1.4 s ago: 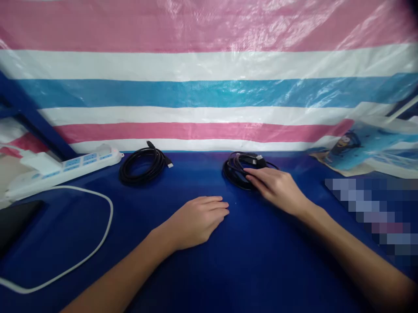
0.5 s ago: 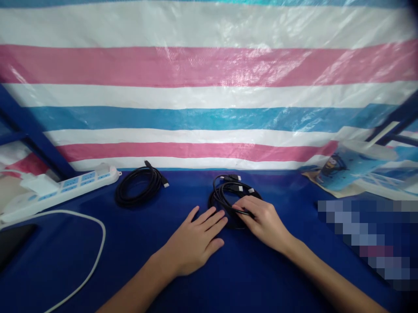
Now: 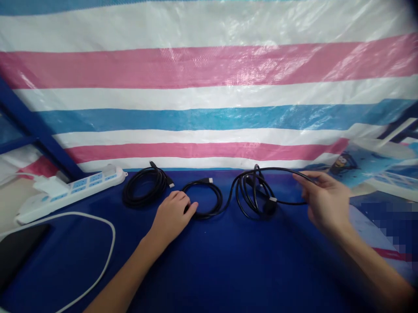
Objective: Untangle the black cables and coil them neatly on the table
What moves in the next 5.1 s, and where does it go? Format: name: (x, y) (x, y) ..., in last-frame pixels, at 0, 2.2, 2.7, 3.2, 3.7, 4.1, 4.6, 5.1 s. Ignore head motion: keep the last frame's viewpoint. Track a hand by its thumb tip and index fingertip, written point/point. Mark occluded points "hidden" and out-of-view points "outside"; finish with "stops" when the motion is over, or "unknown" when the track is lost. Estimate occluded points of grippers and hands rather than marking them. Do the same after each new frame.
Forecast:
black HDMI cable: (260, 192) (276, 196) (234, 253) (220, 232) (231, 222) (226, 244) (235, 238) (233, 245)
black HDMI cable: (202, 199) hidden (248, 188) stops
right hand: (292, 172)/(299, 176) (305, 180)/(296, 179) (241, 217)/(234, 210) (234, 218)/(224, 210) (252, 204)/(243, 216) (240, 249)/(226, 234) (248, 209)/(238, 197) (239, 223)/(227, 209)

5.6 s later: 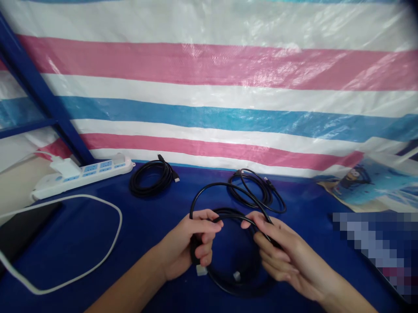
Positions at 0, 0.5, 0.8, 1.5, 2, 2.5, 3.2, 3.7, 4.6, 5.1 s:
black HDMI cable: (233, 241) (241, 248) (222, 224) (250, 266) (214, 227) (215, 230) (239, 228) (221, 214) (225, 215) (239, 206)
left hand: (221, 225)/(222, 221) (229, 224)/(225, 241) (194, 193)/(191, 218) (232, 227)/(249, 252) (184, 191)/(176, 220) (180, 190)/(177, 218) (230, 230)/(233, 231) (211, 203)/(225, 217) (215, 205)/(210, 211) (218, 207)/(219, 229)
right hand: (254, 215)/(244, 224) (265, 201)/(252, 202) (261, 210)/(236, 206) (258, 211)/(253, 225) (259, 205)/(233, 230) outside/(234, 216) (265, 203)/(253, 209) (239, 191)/(238, 194) (248, 192)/(251, 212) (273, 191)/(270, 213)

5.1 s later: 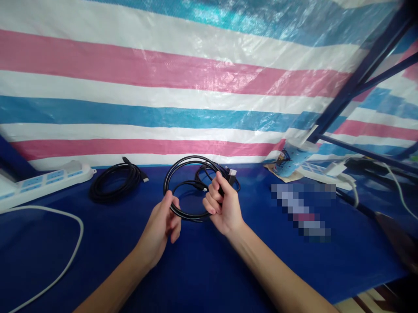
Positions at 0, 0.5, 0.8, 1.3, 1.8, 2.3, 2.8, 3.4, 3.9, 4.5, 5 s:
black HDMI cable: (193, 189) (197, 185) (185, 196) (207, 179) (205, 185) (194, 194) (186, 247) (184, 244) (182, 232) (192, 267) (185, 240)
left hand: (175, 192)/(180, 212) (199, 210)/(199, 204) (178, 200)/(173, 197) (180, 194)/(176, 203) (155, 191)/(145, 192) (173, 194)/(189, 198) (187, 220)/(187, 212) (188, 204)/(186, 199) (166, 188)/(167, 195) (200, 221)/(205, 215) (176, 209)/(178, 196)
right hand: (215, 172)/(215, 189) (216, 174)/(215, 187) (204, 179)/(203, 192) (234, 166)/(232, 175) (235, 170)/(233, 178) (212, 183)/(210, 192) (181, 228)/(182, 241) (193, 213)/(183, 206) (185, 202)/(183, 205) (205, 235)/(199, 242) (191, 208)/(187, 209)

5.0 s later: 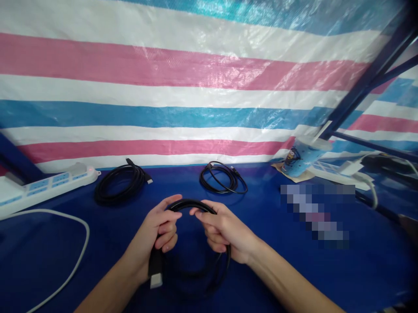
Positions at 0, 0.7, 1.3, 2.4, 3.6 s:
black HDMI cable: (193, 247) (191, 234) (182, 221) (167, 211) (197, 231)
left hand: (183, 213)/(184, 198) (179, 207)/(178, 193) (164, 193)/(169, 198) (149, 194)/(129, 212) (199, 224)/(191, 226)
right hand: (198, 213)/(194, 213) (202, 198)/(196, 206) (199, 203)/(195, 206) (221, 185)/(202, 192) (208, 206)/(209, 192)

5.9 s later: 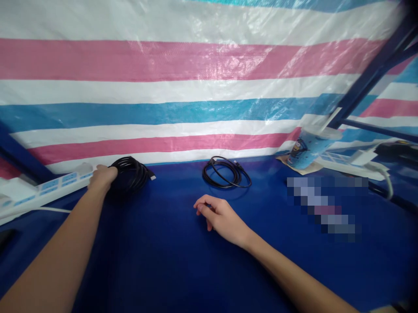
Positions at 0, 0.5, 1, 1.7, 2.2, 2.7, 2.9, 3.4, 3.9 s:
black HDMI cable: (225, 172) (225, 172) (226, 175) (195, 196) (186, 199) (189, 199) (190, 199) (198, 200) (195, 194)
right hand: (199, 204)/(194, 210) (197, 216)/(191, 223) (214, 191)/(216, 185) (189, 225)/(191, 214) (225, 170)/(225, 167) (223, 173)/(220, 172) (225, 171)/(222, 168) (226, 175)/(228, 164) (244, 167)/(244, 160)

